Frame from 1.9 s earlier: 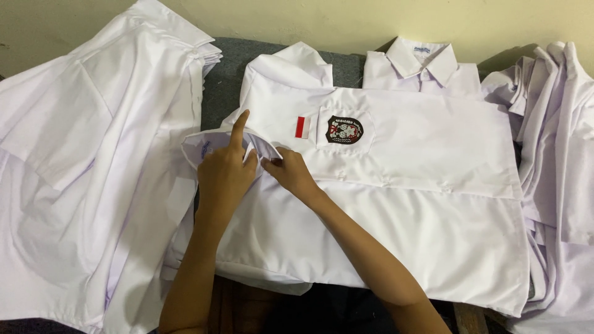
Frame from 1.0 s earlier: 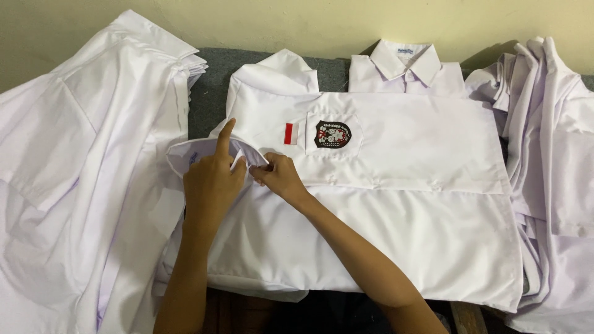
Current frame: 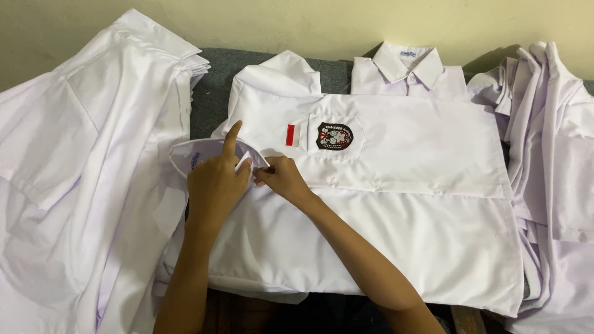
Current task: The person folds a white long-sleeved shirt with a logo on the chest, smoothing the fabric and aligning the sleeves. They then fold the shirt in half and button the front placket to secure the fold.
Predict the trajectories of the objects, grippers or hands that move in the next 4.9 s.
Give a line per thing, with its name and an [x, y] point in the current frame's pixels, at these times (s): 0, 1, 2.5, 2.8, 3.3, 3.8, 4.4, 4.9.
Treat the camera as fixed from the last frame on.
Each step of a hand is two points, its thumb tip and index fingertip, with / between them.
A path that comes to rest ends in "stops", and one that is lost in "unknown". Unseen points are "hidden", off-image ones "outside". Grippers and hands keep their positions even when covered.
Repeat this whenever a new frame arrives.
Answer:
left hand: [245, 164]/[237, 125] [246, 166]/[237, 127] [248, 168]/[240, 130] [250, 170]/[242, 131] [247, 168]/[241, 130] [218, 150]/[209, 126] [245, 174]/[242, 168] [245, 168]/[234, 169]
right hand: [255, 173]/[258, 179] [258, 174]/[262, 175] [256, 169]/[261, 174] [257, 171]/[261, 170] [256, 174]/[259, 171] [255, 170]/[252, 161] [254, 175]/[257, 170] [251, 173]/[254, 170]

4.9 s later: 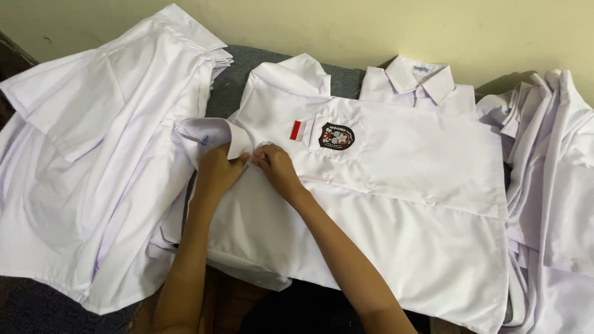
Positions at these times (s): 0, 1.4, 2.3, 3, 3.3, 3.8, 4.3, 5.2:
left hand: [247, 152]/[237, 153] [244, 160]/[233, 145] [249, 159]/[237, 162] [216, 155]/[218, 133] [216, 144]/[204, 143] [238, 144]/[217, 141] [227, 135]/[218, 144] [218, 144]/[211, 138]
right hand: [253, 159]/[256, 156] [247, 168]/[245, 159] [249, 162]/[255, 157] [252, 153]/[251, 144] [248, 155]/[247, 135] [250, 159]/[244, 138] [250, 161]/[238, 142] [266, 169]/[272, 145]

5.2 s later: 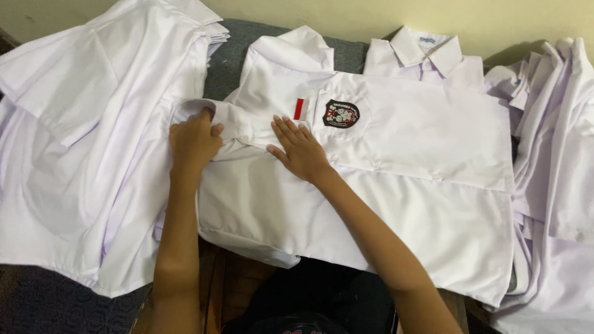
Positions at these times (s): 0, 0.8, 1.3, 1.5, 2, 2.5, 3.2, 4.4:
left hand: [218, 125]/[209, 119] [217, 120]/[206, 121] [224, 118]/[209, 105] [274, 93]/[270, 82] [288, 79]/[273, 62] [283, 28]/[266, 20] [277, 22]/[282, 15] [293, 0]/outside
right hand: [269, 148]/[273, 125] [416, 163]/[412, 139] [493, 149]/[503, 129] [485, 138]/[496, 124] [503, 122]/[503, 122] [470, 100]/[477, 95] [483, 84]/[489, 87] [340, 24]/[344, 24]

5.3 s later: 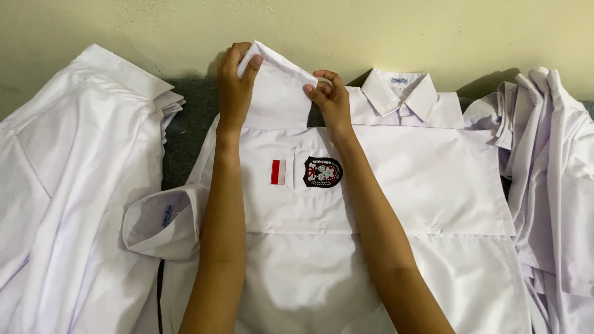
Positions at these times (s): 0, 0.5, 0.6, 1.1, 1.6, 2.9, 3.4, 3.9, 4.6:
left hand: [260, 55]/[256, 51] [257, 50]/[255, 57] [258, 50]/[256, 56] [254, 53]/[252, 53] [271, 82]/[272, 75] [270, 96]/[263, 80] [278, 125]/[269, 107] [254, 149]/[237, 129] [251, 151]/[238, 131]
right hand: [306, 86]/[313, 75] [303, 88]/[321, 93] [304, 86]/[322, 91] [314, 83]/[317, 83] [277, 111]/[274, 93] [276, 120]/[283, 103] [276, 119]/[281, 101] [277, 117]/[281, 101] [267, 162]/[264, 142]

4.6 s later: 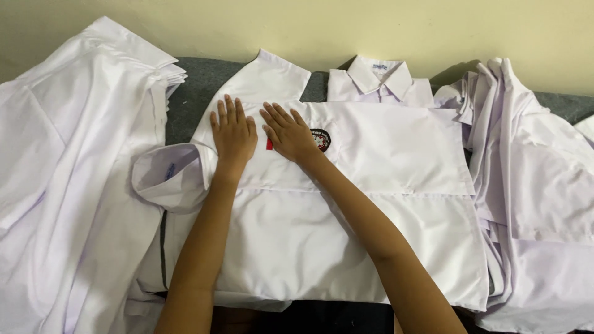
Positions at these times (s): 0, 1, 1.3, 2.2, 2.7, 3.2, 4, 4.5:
right hand: [264, 128]/[261, 112] [373, 124]/[369, 108] [391, 121]/[388, 107] [438, 119]/[441, 109] [375, 137]/[375, 121] [259, 170]/[256, 145] [388, 166]/[386, 145] [427, 162]/[424, 145]

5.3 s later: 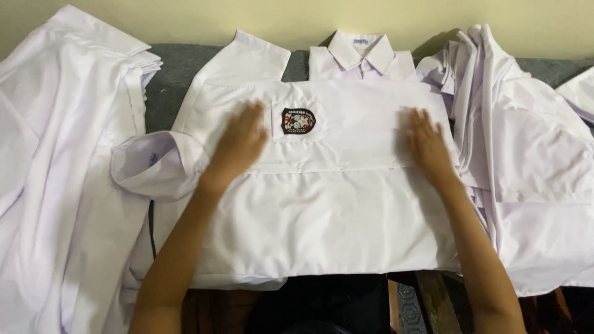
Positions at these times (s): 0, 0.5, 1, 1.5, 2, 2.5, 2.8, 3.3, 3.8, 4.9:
white shirt with chest badge and flag patch: [314, 171] [313, 172] [317, 172] [321, 172] [322, 173] [331, 175] [332, 177] [335, 178] [321, 173] [321, 171]
left hand: [266, 130]/[264, 106] [281, 208]/[279, 179] [262, 208]/[258, 180] [263, 208]/[259, 181] [271, 211]/[264, 183] [329, 219]/[329, 189] [351, 240]/[347, 208] [356, 247]/[359, 219] [420, 274]/[448, 246] [439, 260]/[447, 235]
right hand: [410, 135]/[410, 113] [273, 231]/[268, 206] [324, 204]/[319, 181] [407, 196]/[404, 173] [425, 187]/[430, 166] [321, 228]/[316, 201] [346, 242]/[349, 213] [430, 230]/[440, 210] [467, 251]/[466, 257] [473, 197]/[473, 196]

